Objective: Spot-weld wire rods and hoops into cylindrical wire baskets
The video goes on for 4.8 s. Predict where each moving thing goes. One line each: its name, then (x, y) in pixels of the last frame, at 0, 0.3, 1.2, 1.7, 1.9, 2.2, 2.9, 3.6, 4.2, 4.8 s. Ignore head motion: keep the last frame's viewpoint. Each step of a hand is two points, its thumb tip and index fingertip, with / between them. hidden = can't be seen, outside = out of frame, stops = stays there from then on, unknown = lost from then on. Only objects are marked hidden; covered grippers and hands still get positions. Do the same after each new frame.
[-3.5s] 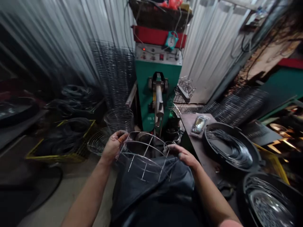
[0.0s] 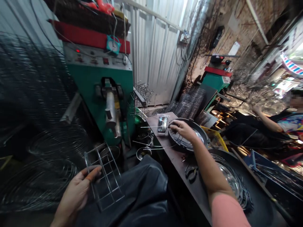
cylindrical wire basket: (104, 175) (101, 158) (108, 154) (108, 152) (107, 152) (107, 153) (110, 148) (107, 149) (107, 148) (106, 154)
U-shaped wire handle: (159, 129) (140, 136) (131, 135) (130, 134) (130, 133) (130, 132) (129, 131) (126, 130) (125, 127) (129, 131)
U-shaped wire handle: hidden hidden hidden hidden hidden (143, 128) (128, 139) (127, 136) (127, 132) (130, 136)
left hand: (102, 167)/(99, 167) (100, 152)/(99, 152) (106, 143)/(106, 145) (107, 141)/(106, 143) (107, 140)/(105, 143) (107, 140)/(105, 142) (109, 140)/(108, 142) (105, 139)/(105, 141) (106, 134)/(104, 137) (105, 142)/(103, 145)
right hand: (169, 126)/(169, 128) (146, 135)/(145, 136) (138, 133)/(137, 134) (137, 132)/(136, 133) (137, 132)/(136, 133) (147, 132)/(146, 131) (133, 136)/(132, 137) (132, 133)/(132, 135) (131, 130)/(131, 132) (126, 155)/(125, 149)

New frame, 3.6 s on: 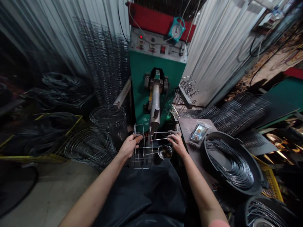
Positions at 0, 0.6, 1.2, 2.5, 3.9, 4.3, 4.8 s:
cylindrical wire basket: (143, 148) (142, 146) (141, 153) (147, 178) (141, 165) (140, 160) (143, 154)
U-shaped wire handle: (163, 132) (163, 129) (167, 136) hidden (160, 150) (158, 145) (158, 139)
U-shaped wire handle: (162, 139) (162, 135) (167, 142) hidden (158, 154) (156, 149) (157, 144)
left hand: (144, 137)/(142, 137) (145, 132)/(142, 133) (143, 141)/(140, 141) (138, 216)/(136, 190) (142, 155)/(137, 152) (140, 149)/(135, 149) (143, 142)/(140, 143)
right hand: (168, 138)/(167, 139) (167, 134)/(166, 135) (158, 162)/(158, 154) (169, 142)/(159, 149) (163, 148)/(162, 150) (159, 144)/(160, 145) (161, 138)/(162, 140)

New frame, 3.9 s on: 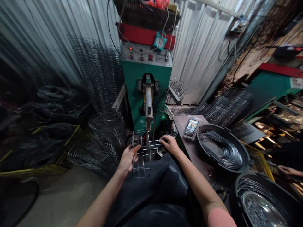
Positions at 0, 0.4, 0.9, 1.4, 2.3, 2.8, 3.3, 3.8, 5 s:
cylindrical wire basket: (141, 155) (140, 151) (142, 147) (143, 145) (143, 146) (143, 142) stops
U-shaped wire handle: (156, 141) (154, 137) (155, 133) (156, 132) (161, 130) (158, 128) (158, 126) (158, 124) (160, 128)
U-shaped wire handle: (155, 145) (153, 142) (154, 137) (156, 137) (160, 137) (156, 135) (156, 132) (155, 130) (156, 134)
left hand: (141, 146)/(137, 145) (139, 142)/(135, 143) (141, 136)/(138, 138) (142, 134)/(139, 136) (143, 134)/(139, 137) (141, 133)/(138, 135) (141, 131)/(138, 133) (141, 129)/(137, 132) (140, 131)/(136, 134)
right hand: (159, 140)/(159, 141) (156, 137)/(157, 139) (157, 132)/(158, 134) (157, 130)/(157, 132) (163, 136)/(165, 137) (159, 133)/(161, 135) (158, 131)/(161, 133) (158, 128)/(161, 131) (159, 134)/(161, 133)

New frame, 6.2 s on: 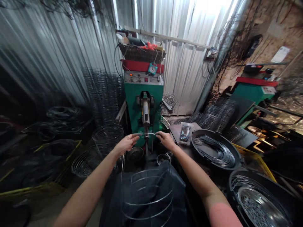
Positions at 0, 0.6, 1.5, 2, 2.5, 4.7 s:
cylindrical wire basket: (148, 199) (148, 202) (148, 197) (148, 191) (147, 192) (146, 188)
U-shaped wire handle: (147, 134) (146, 142) (146, 138) (146, 137) hidden (147, 136)
U-shaped wire handle: (147, 134) (146, 142) (146, 138) (146, 137) hidden (147, 137)
left hand: (140, 136)/(140, 135) (139, 144)/(141, 144) (140, 142)/(143, 139) (140, 139)/(143, 138) (141, 138)/(143, 138) (130, 199)/(129, 201)
right hand: (156, 135)/(154, 135) (154, 142)/(153, 144) (153, 140)/(150, 139) (152, 138)/(149, 138) (151, 137)/(150, 138) (160, 173)/(156, 173)

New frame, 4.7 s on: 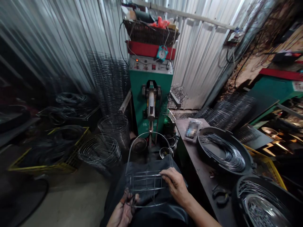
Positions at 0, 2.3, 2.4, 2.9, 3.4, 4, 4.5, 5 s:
cylindrical wire basket: (148, 187) (138, 162) (137, 161) (132, 160) (133, 157) (136, 152) stops
U-shaped wire handle: (151, 132) (159, 138) (160, 136) (155, 135) (153, 133) (151, 131) (147, 131) (148, 131)
U-shaped wire handle: (151, 133) (160, 142) (160, 140) (156, 139) (154, 136) (152, 134) (149, 134) (150, 134)
small metal plate: hidden (235, 180) (208, 164) (157, 141) (155, 136) (153, 132) hidden hidden
left hand: (130, 194)/(130, 196) (134, 164)/(131, 165) (135, 164)/(131, 165) (131, 166)/(128, 169) (132, 160)/(130, 162) (134, 151)/(130, 154) stops
right hand: (164, 176)/(159, 175) (233, 180)/(231, 180) (208, 165)/(206, 166) (156, 141)/(157, 145) (154, 136)/(154, 141) (153, 132)/(154, 136) (153, 153)/(151, 152) (151, 155)/(150, 157)

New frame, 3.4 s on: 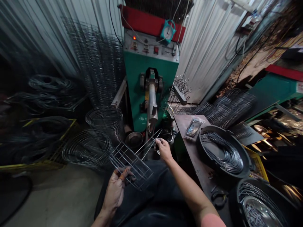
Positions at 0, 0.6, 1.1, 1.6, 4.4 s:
cylindrical wire basket: (131, 165) (133, 159) (130, 157) (131, 158) (129, 167)
U-shaped wire handle: (154, 136) (152, 133) (147, 133) (147, 133) (159, 140)
U-shaped wire handle: (155, 139) (153, 137) (149, 137) (150, 137) (160, 144)
small metal plate: (156, 139) (154, 133) hidden hidden hidden
left hand: (129, 170)/(126, 171) (131, 159)/(126, 161) (131, 159)/(126, 162) (131, 157)/(125, 159) (129, 174)/(120, 170)
right hand: (156, 139)/(155, 144) (154, 133)/(154, 137) (153, 159)/(152, 158) (152, 162)/(150, 163) (248, 203)/(247, 206)

